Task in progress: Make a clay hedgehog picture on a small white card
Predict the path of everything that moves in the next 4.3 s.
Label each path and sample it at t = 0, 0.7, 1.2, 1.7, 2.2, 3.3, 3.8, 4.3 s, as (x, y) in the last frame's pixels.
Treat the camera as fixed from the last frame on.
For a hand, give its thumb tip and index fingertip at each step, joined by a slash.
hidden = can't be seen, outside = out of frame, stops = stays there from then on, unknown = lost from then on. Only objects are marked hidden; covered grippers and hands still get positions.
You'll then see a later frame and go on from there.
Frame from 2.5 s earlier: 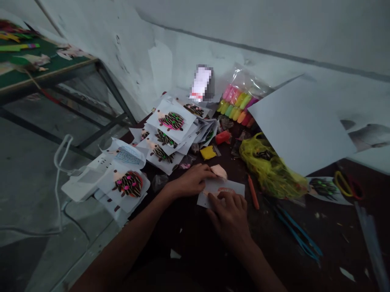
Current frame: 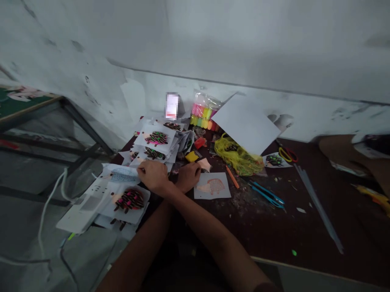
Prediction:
curled white card with blue hedgehog drawing: (122, 173) (124, 162) stops
right hand: (138, 168)/(138, 171) (144, 160)/(142, 164) (142, 163)/(141, 166) (139, 164)/(141, 168) (139, 163)/(140, 166) (145, 163)/(146, 151) (195, 173)/(192, 174) (214, 186)/(206, 186)

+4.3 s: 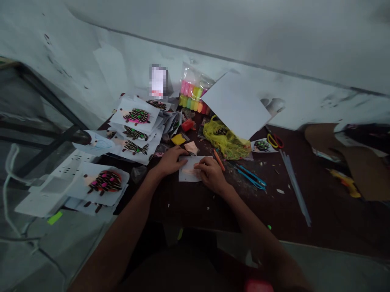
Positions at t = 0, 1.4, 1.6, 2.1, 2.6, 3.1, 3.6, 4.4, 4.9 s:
left hand: (185, 159)/(188, 156) (185, 162)/(190, 158) (185, 162)/(192, 159) (187, 176)/(191, 159) (186, 177)/(192, 159) (186, 177)/(193, 160) (186, 177)/(192, 160) (186, 176)/(192, 158) (184, 168)/(191, 159)

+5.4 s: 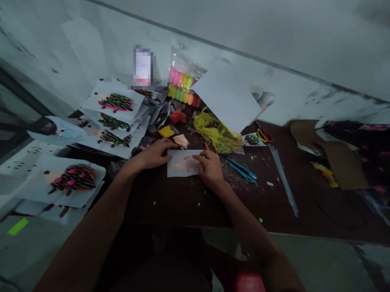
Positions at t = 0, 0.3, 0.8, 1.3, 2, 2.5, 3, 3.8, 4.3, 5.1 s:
left hand: (171, 157)/(180, 148) (174, 151)/(175, 150) (173, 148)/(175, 150) (171, 153)/(176, 152) (170, 167)/(179, 153) (171, 167)/(178, 154) stops
right hand: (201, 162)/(191, 156) (203, 160)/(194, 154) (193, 166)/(182, 165) (185, 167)/(175, 165) (185, 168)/(179, 165) (187, 164)/(181, 162) (187, 167)/(179, 165) (185, 163)/(182, 161) (192, 161)/(184, 159) (187, 165)/(178, 164)

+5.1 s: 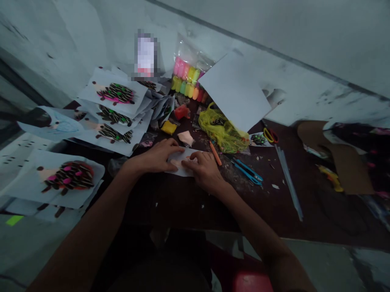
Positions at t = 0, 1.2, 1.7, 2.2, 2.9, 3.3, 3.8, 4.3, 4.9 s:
right hand: (191, 165)/(181, 163) (188, 166)/(173, 162) stops

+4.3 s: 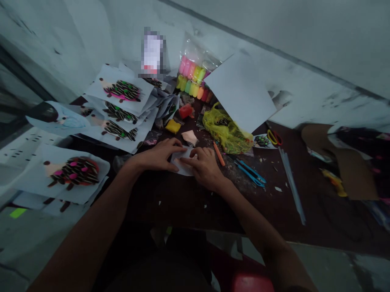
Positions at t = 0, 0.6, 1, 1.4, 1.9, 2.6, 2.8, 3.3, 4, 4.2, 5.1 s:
right hand: (192, 165)/(178, 160) (190, 165)/(176, 160) (191, 165)/(177, 160) (188, 165)/(175, 162) (184, 166)/(175, 162) (193, 169)/(180, 166) (191, 174)/(178, 166) (192, 171)/(180, 163) (193, 171)/(184, 162) (193, 170)/(185, 163) (191, 168)/(187, 161)

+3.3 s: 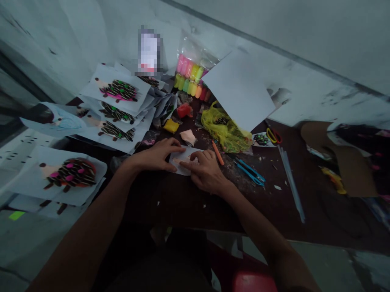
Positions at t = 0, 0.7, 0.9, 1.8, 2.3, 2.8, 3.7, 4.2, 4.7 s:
right hand: (191, 170)/(179, 163) (192, 171)/(182, 162) (191, 170)/(184, 162) (190, 168)/(185, 160) (191, 168)/(187, 160) (189, 165)/(185, 159) (182, 167)/(175, 160) stops

